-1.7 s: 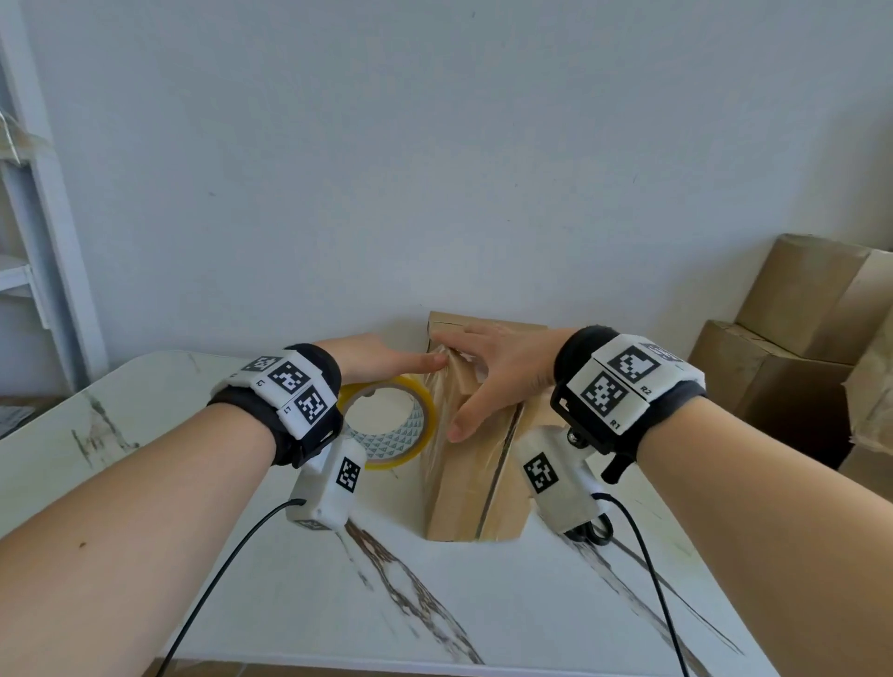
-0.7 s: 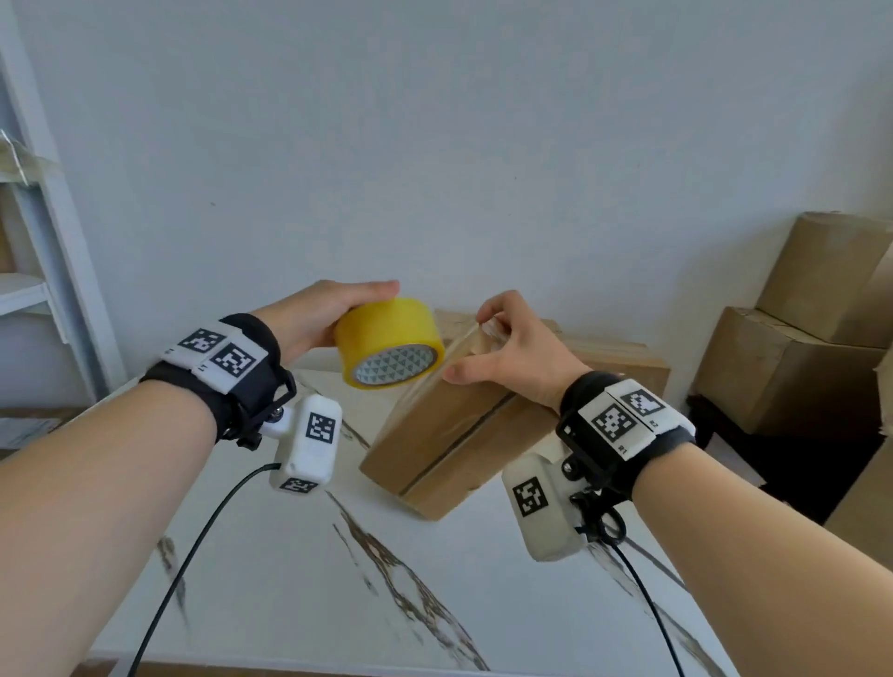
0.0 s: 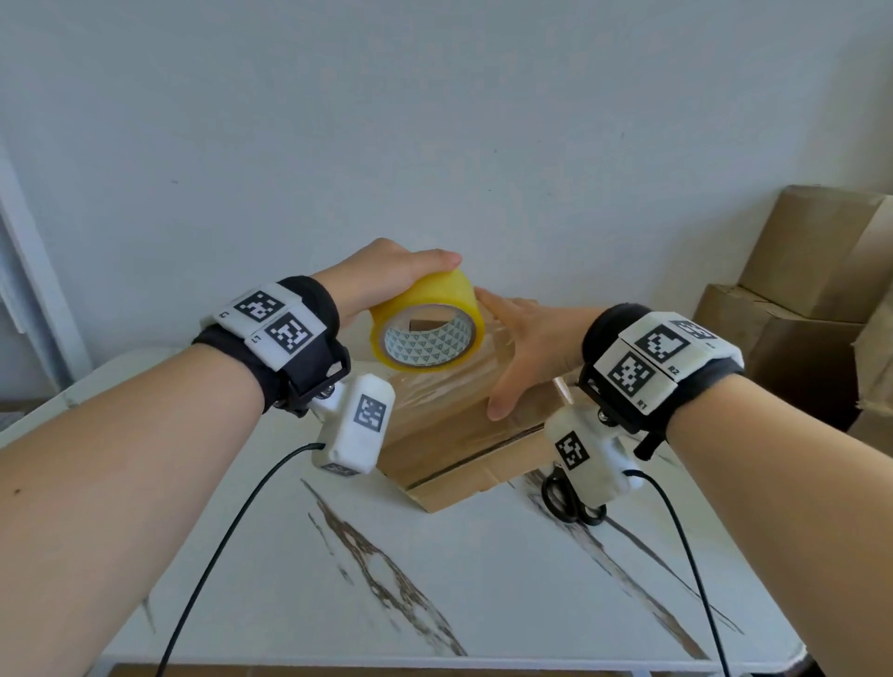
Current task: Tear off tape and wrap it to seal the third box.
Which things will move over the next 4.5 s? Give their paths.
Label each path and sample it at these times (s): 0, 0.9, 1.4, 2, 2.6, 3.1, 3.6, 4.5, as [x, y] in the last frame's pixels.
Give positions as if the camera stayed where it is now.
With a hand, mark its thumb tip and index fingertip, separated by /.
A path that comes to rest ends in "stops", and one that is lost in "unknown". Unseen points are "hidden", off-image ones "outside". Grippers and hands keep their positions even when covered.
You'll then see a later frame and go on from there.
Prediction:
yellow tape roll: [427, 324] [330, 408] [337, 407] [345, 409] [312, 369] [307, 279] [417, 270] [367, 330]
small cardboard box: [467, 426] [485, 428] [473, 427] [448, 433] [418, 411] [390, 390] [459, 402] [480, 401]
left hand: [462, 254]/[438, 285] [378, 353]/[335, 375] [387, 373]/[327, 375] [399, 378]/[347, 376] [351, 318]/[308, 333] [320, 211]/[308, 232] [450, 202]/[421, 224] [421, 293]/[375, 296]
right hand: [487, 415]/[469, 290] [520, 451]/[502, 354] [432, 397]/[454, 358] [394, 450]/[396, 349] [375, 402]/[369, 311] [377, 357]/[387, 272] [416, 349]/[436, 274] [467, 362]/[488, 296]

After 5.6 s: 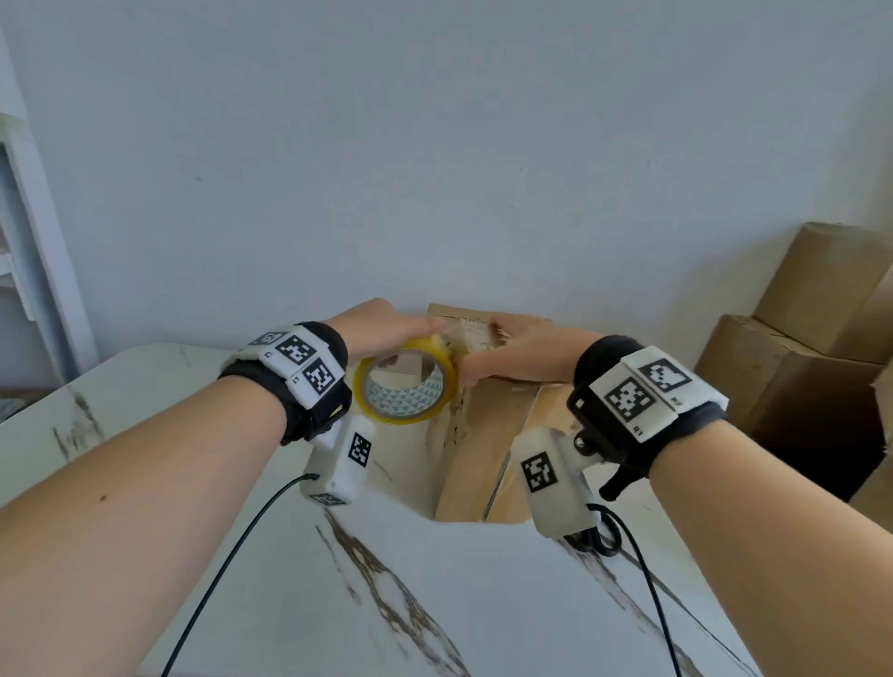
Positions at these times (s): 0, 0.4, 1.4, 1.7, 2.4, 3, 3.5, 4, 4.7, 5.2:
yellow tape roll: [406, 380] [445, 339] [384, 435] [383, 438] [389, 446] [375, 457] [369, 421] [309, 356] [281, 382] [365, 367]
small cardboard box: [495, 426] [523, 423] [545, 424] [530, 437] [505, 452] [498, 459] [472, 469] [408, 430] [410, 422] [473, 441]
left hand: [448, 318]/[406, 360] [451, 277]/[446, 309] [442, 384]/[388, 388] [444, 392]/[387, 379] [453, 400]/[394, 386] [441, 408]/[384, 427] [395, 365]/[383, 380] [327, 294]/[294, 313] [359, 332]/[309, 376] [439, 349]/[383, 342]
right hand: [454, 380]/[475, 344] [515, 368]/[517, 356] [579, 366]/[592, 374] [579, 394]/[577, 403] [524, 378]/[550, 372] [463, 450]/[463, 361] [427, 505]/[398, 388] [363, 418]/[370, 317] [412, 368]/[422, 281] [459, 434]/[442, 306]

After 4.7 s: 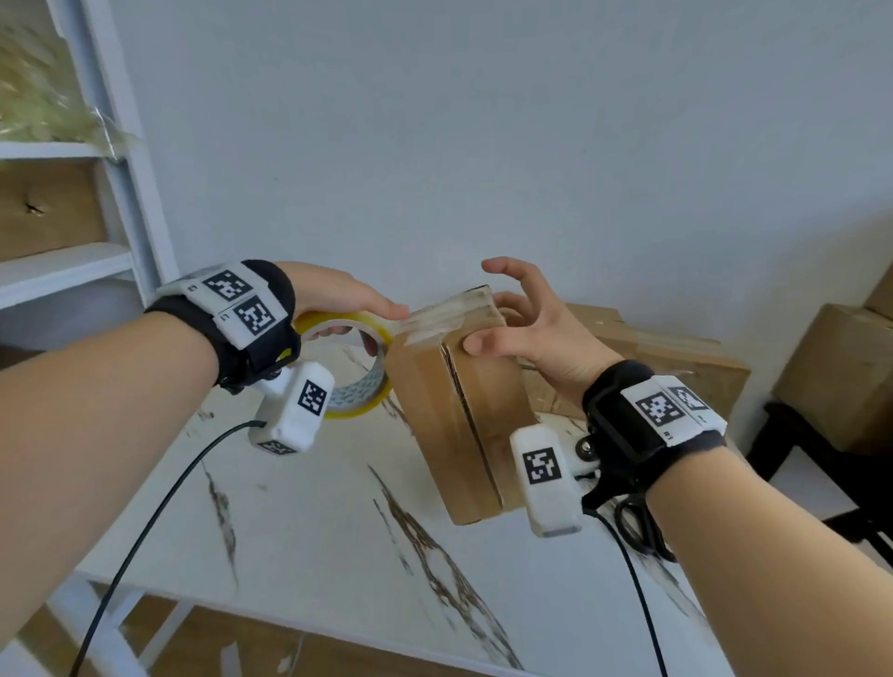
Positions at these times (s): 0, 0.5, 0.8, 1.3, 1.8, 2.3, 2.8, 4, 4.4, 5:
yellow tape roll: [343, 363] [419, 351] [438, 283] [417, 377] [408, 397] [399, 390] [399, 355] [414, 367] [449, 388] [443, 378]
small cardboard box: [460, 405] [524, 428] [519, 427] [522, 429] [519, 430] [506, 432] [501, 438] [526, 422] [538, 436] [532, 440]
left hand: [414, 318]/[368, 359] [491, 335]/[436, 327] [507, 274]/[459, 271] [486, 347]/[435, 379] [492, 346]/[431, 376] [428, 335]/[409, 357] [436, 307]/[428, 318] [472, 340]/[418, 319] [496, 377]/[452, 352] [498, 357]/[455, 349]
right hand: [462, 351]/[475, 267] [510, 419]/[495, 293] [501, 415]/[506, 281] [509, 415]/[505, 290] [498, 425]/[501, 306] [454, 413]/[445, 310] [474, 417]/[442, 333] [580, 452]/[574, 353] [602, 479]/[591, 365] [480, 432]/[513, 364]

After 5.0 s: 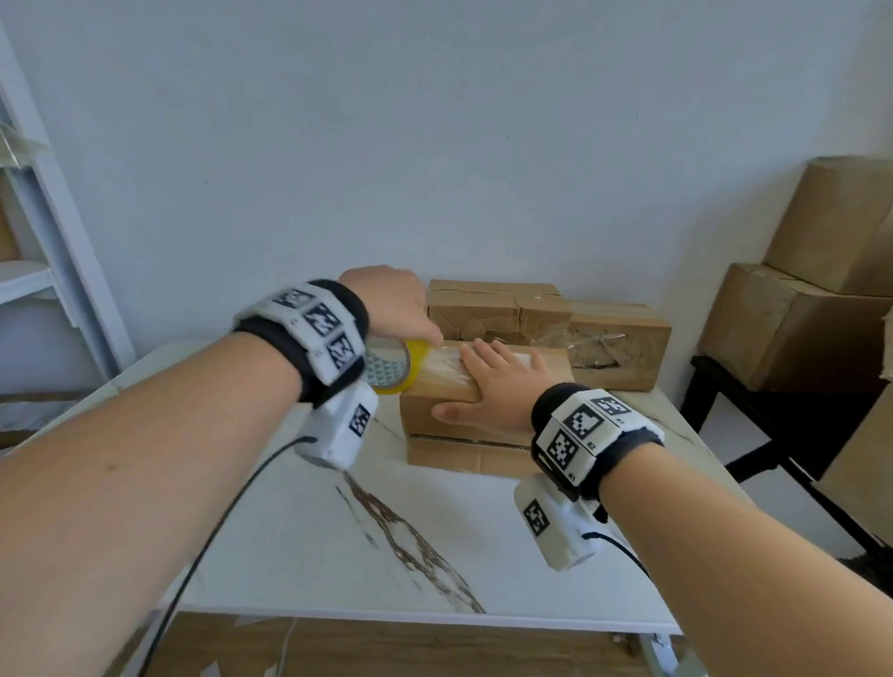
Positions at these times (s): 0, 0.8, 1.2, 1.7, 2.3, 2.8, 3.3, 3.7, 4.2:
yellow tape roll: [391, 360] [316, 380] [317, 381] [293, 357] [313, 304] [335, 308] [390, 358] [400, 367] [402, 369]
small cardboard box: [481, 410] [465, 406] [439, 413] [395, 394] [426, 381] [471, 384] [497, 385] [492, 390] [485, 393]
left hand: [441, 336]/[399, 332] [369, 353]/[313, 346] [365, 351]/[315, 350] [344, 316]/[287, 316] [364, 233]/[328, 279] [390, 277]/[342, 271] [471, 309]/[401, 315] [469, 317]/[416, 331] [445, 322]/[415, 349]
right hand: [431, 408]/[458, 343] [427, 421]/[459, 340] [387, 411]/[399, 335] [345, 361]/[355, 319] [412, 337]/[427, 290] [495, 360]/[506, 306] [519, 370]/[511, 286] [458, 373]/[467, 291] [457, 378]/[434, 320]

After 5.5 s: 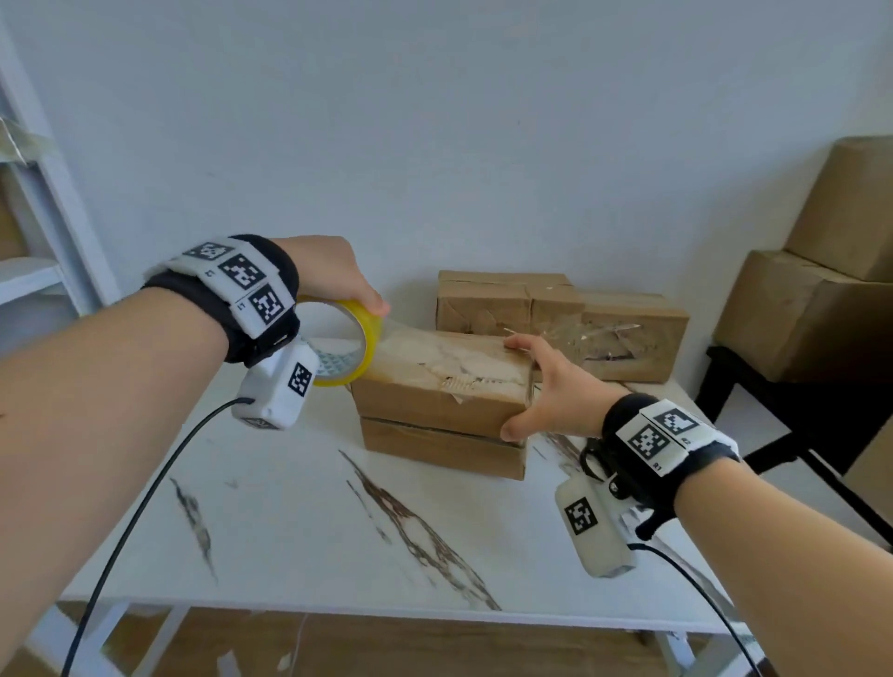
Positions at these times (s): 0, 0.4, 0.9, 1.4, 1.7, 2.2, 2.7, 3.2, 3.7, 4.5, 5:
yellow tape roll: [332, 339] [331, 370] [328, 397] [332, 407] [331, 414] [322, 412] [308, 434] [300, 426] [292, 418] [292, 418] [322, 437]
black-handled scissors: [592, 458] [592, 458] [592, 458] [592, 458] [592, 458] [592, 458] [592, 458] [592, 458] [592, 458] [579, 375] [415, 411]
left hand: [389, 311]/[338, 289] [383, 349]/[332, 340] [385, 365]/[338, 379] [385, 367]/[342, 380] [384, 370]/[346, 368] [347, 355]/[320, 384] [352, 380]/[312, 411] [446, 328]/[444, 317] [600, 420]/[604, 401] [508, 357]/[513, 323] [328, 376]/[338, 383]
right hand: [502, 435]/[501, 345] [503, 439]/[504, 349] [445, 357]/[514, 319] [503, 345]/[511, 324] [429, 354]/[447, 328] [388, 357]/[406, 329] [399, 355]/[407, 331] [584, 336]/[567, 335] [633, 441]/[634, 449] [585, 385]/[588, 377] [382, 398]/[418, 429]

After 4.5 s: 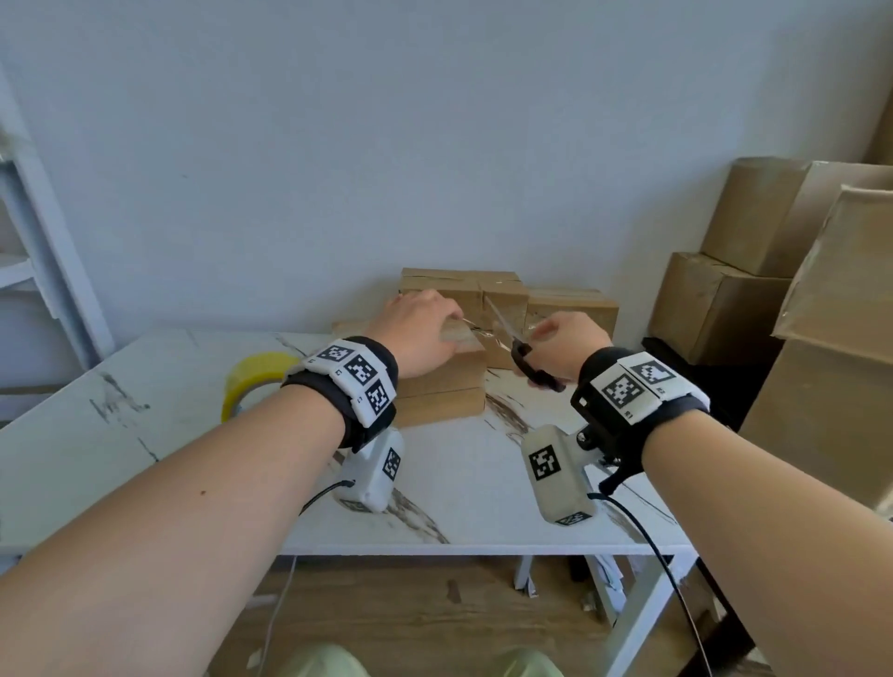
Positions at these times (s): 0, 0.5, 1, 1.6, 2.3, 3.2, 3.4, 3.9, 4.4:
yellow tape roll: [261, 387] [293, 410] [288, 408] [286, 408] [279, 408] [270, 377] [285, 396] [275, 412] [265, 429]
small cardboard box: [426, 380] [426, 380] [426, 380] [426, 380] [426, 380] [426, 380] [426, 380] [409, 370] [405, 372]
black-handled scissors: [513, 346] [390, 363] [374, 380] [372, 388] [352, 386] [463, 331] [516, 355] [512, 413] hidden
left hand: [457, 335]/[463, 308] [299, 354]/[308, 363] [293, 363]/[305, 374] [290, 362]/[284, 371] [291, 363]/[295, 362] [274, 361]/[287, 331] [281, 403]/[295, 361] [363, 346]/[336, 362] [366, 351]/[335, 367]
right hand: [521, 357]/[525, 352] [345, 362]/[377, 390] [323, 375]/[355, 403] [323, 378]/[354, 405] [302, 373]/[325, 401] [421, 335]/[442, 350] [490, 355]/[510, 376] [501, 421]/[522, 420] [467, 335]/[474, 359]

